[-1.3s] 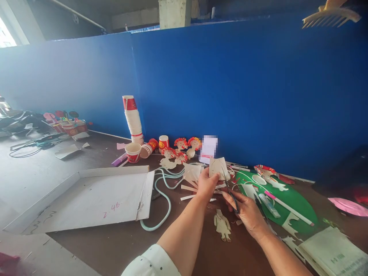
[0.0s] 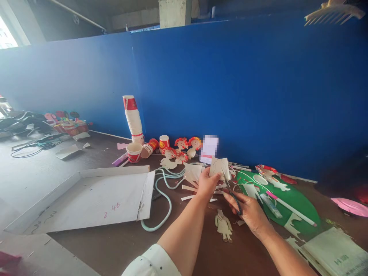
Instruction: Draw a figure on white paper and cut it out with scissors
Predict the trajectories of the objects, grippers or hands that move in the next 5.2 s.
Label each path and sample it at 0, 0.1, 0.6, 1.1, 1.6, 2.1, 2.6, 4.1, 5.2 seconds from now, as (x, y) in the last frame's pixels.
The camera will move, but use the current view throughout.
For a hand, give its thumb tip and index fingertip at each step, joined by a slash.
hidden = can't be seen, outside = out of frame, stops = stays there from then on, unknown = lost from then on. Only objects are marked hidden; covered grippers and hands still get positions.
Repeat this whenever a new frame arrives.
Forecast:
left hand: (223, 171)/(220, 169) (223, 171)/(220, 170) (228, 177)/(223, 170) stops

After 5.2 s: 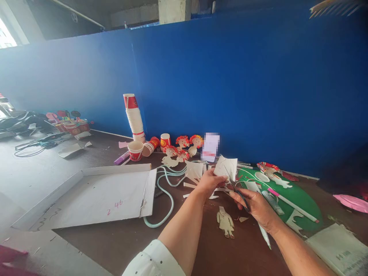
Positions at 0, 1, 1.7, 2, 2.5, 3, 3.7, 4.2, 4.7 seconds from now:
right hand: (231, 190)/(227, 192) (231, 190)/(226, 189) (232, 189)/(227, 187) (232, 189)/(227, 187) (232, 190)/(227, 188) (231, 190)/(227, 188) (231, 191)/(227, 189) (231, 191)/(227, 190) (233, 189)/(234, 200)

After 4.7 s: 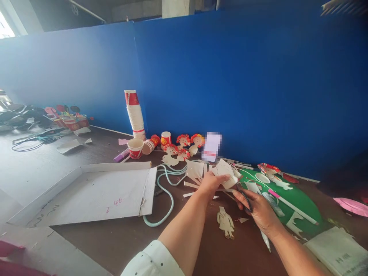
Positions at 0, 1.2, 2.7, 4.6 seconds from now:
white paper piece with drawn figure: (225, 173) (225, 173) (231, 176) (235, 177)
black-handled scissors: (243, 194) (245, 195) (249, 194) (252, 195)
right hand: (235, 189)/(235, 201) (235, 192)/(236, 200) (240, 191)/(242, 201) (242, 190)/(246, 201)

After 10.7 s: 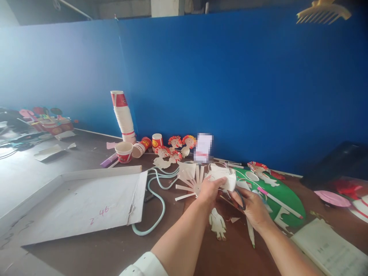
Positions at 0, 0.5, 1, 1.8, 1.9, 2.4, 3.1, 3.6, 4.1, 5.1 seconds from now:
white paper piece with drawn figure: (223, 177) (223, 177) (221, 175) (218, 174) (218, 174) (218, 174) (218, 174) (218, 173) stops
right hand: (230, 193)/(233, 201) (230, 191)/(232, 200) (230, 191)/(233, 202) (225, 193)/(224, 197) (226, 192)/(222, 194) (225, 193)/(226, 200) (226, 192)/(229, 202) (226, 193)/(227, 201) (226, 192)/(231, 205) (227, 192)/(223, 193)

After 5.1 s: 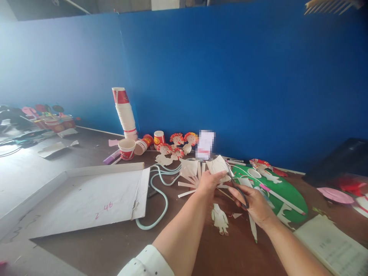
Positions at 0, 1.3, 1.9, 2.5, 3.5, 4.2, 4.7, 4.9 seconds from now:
right hand: (230, 188)/(226, 189) (231, 191)/(226, 193) (230, 190)/(223, 187) (230, 191)/(223, 187) (230, 191)/(224, 188) (230, 194)/(225, 189) stops

